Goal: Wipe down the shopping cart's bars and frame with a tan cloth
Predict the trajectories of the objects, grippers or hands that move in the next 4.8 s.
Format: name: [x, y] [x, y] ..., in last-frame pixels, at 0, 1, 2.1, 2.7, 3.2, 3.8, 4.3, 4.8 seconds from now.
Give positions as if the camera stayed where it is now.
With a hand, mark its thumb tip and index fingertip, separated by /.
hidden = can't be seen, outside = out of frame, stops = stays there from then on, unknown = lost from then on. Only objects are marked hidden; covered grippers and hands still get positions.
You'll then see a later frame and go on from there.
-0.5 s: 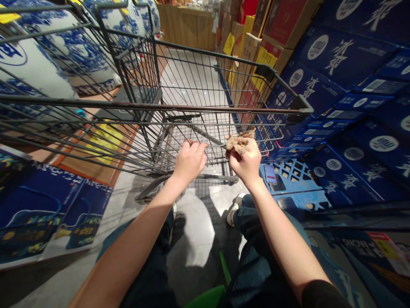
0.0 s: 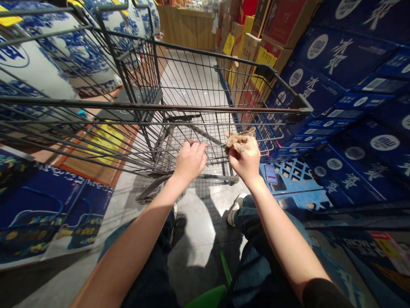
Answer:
tan cloth: [240, 141] [249, 138] [258, 138] [256, 139] [261, 137] [259, 138] [251, 142] [277, 134]
right hand: [233, 148]/[230, 151] [242, 146]/[241, 149] [250, 144]/[248, 146] [246, 146]/[243, 148] [246, 143]/[245, 139] [254, 142]/[257, 135] [239, 147]/[239, 144] [264, 140]/[263, 140]

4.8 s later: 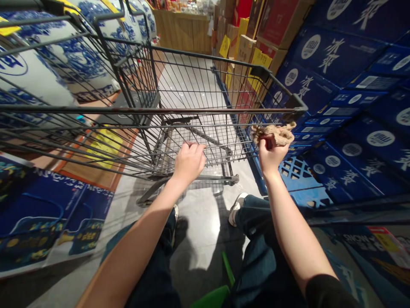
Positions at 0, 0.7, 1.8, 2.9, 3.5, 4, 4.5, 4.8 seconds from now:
tan cloth: [274, 133] [280, 133] [261, 136] [261, 136] [264, 135] [267, 134] [274, 134] [284, 136]
right hand: [261, 140]/[261, 140] [272, 138]/[269, 138] [253, 140]/[258, 135] [250, 140]/[247, 139] unknown

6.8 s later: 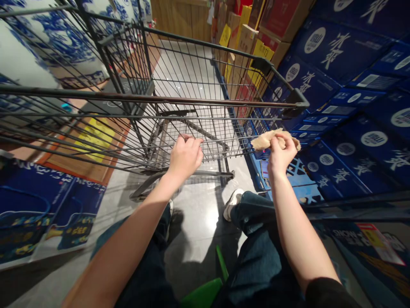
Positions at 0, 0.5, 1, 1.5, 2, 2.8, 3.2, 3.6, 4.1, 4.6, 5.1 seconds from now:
tan cloth: [272, 139] [246, 143] [241, 142] [237, 143] [224, 145] [239, 132] [233, 135] [211, 142] [231, 136] [234, 134] [217, 138]
dark metal shopping cart: [171, 104] [173, 101] [170, 102] [169, 102] [167, 101] [172, 96] [178, 93] [178, 94] [177, 96] [180, 94] [182, 97]
left hand: [199, 148]/[201, 141] [200, 147]/[203, 140] [203, 147]/[207, 138] [177, 145]/[185, 141] [164, 145]/[167, 139] [187, 148]/[193, 145] [196, 149]/[199, 148] [199, 154]/[202, 153] [163, 148]/[169, 144] [162, 145]/[170, 140] [170, 147]/[175, 143]
right hand: [271, 138]/[272, 135] [251, 138]/[253, 138] [245, 137]/[247, 137] [242, 135]/[243, 136] [226, 139]/[226, 139] [242, 128]/[242, 127] [234, 129]/[232, 128] [213, 138]/[212, 138] [232, 129]/[232, 130] [235, 128]/[235, 128] [218, 133]/[219, 133]

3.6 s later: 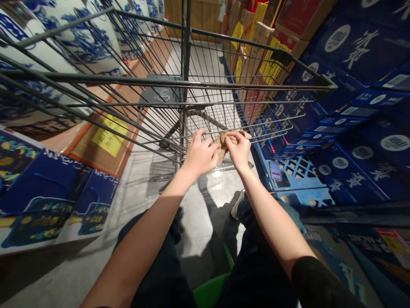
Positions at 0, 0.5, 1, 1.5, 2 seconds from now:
tan cloth: [227, 140] [248, 135] [251, 133] [234, 136] [225, 139]
dark metal shopping cart: [200, 92] [201, 94] [202, 92] [205, 95] [212, 94]
left hand: [216, 151]/[218, 150] [184, 143]/[189, 140] [182, 140]/[188, 137] [190, 143]/[194, 139] [207, 148]/[207, 140]
right hand: [229, 137]/[229, 136] [250, 128]/[249, 129] [252, 127]/[252, 127] [235, 132]/[236, 131] [232, 133]/[234, 134]

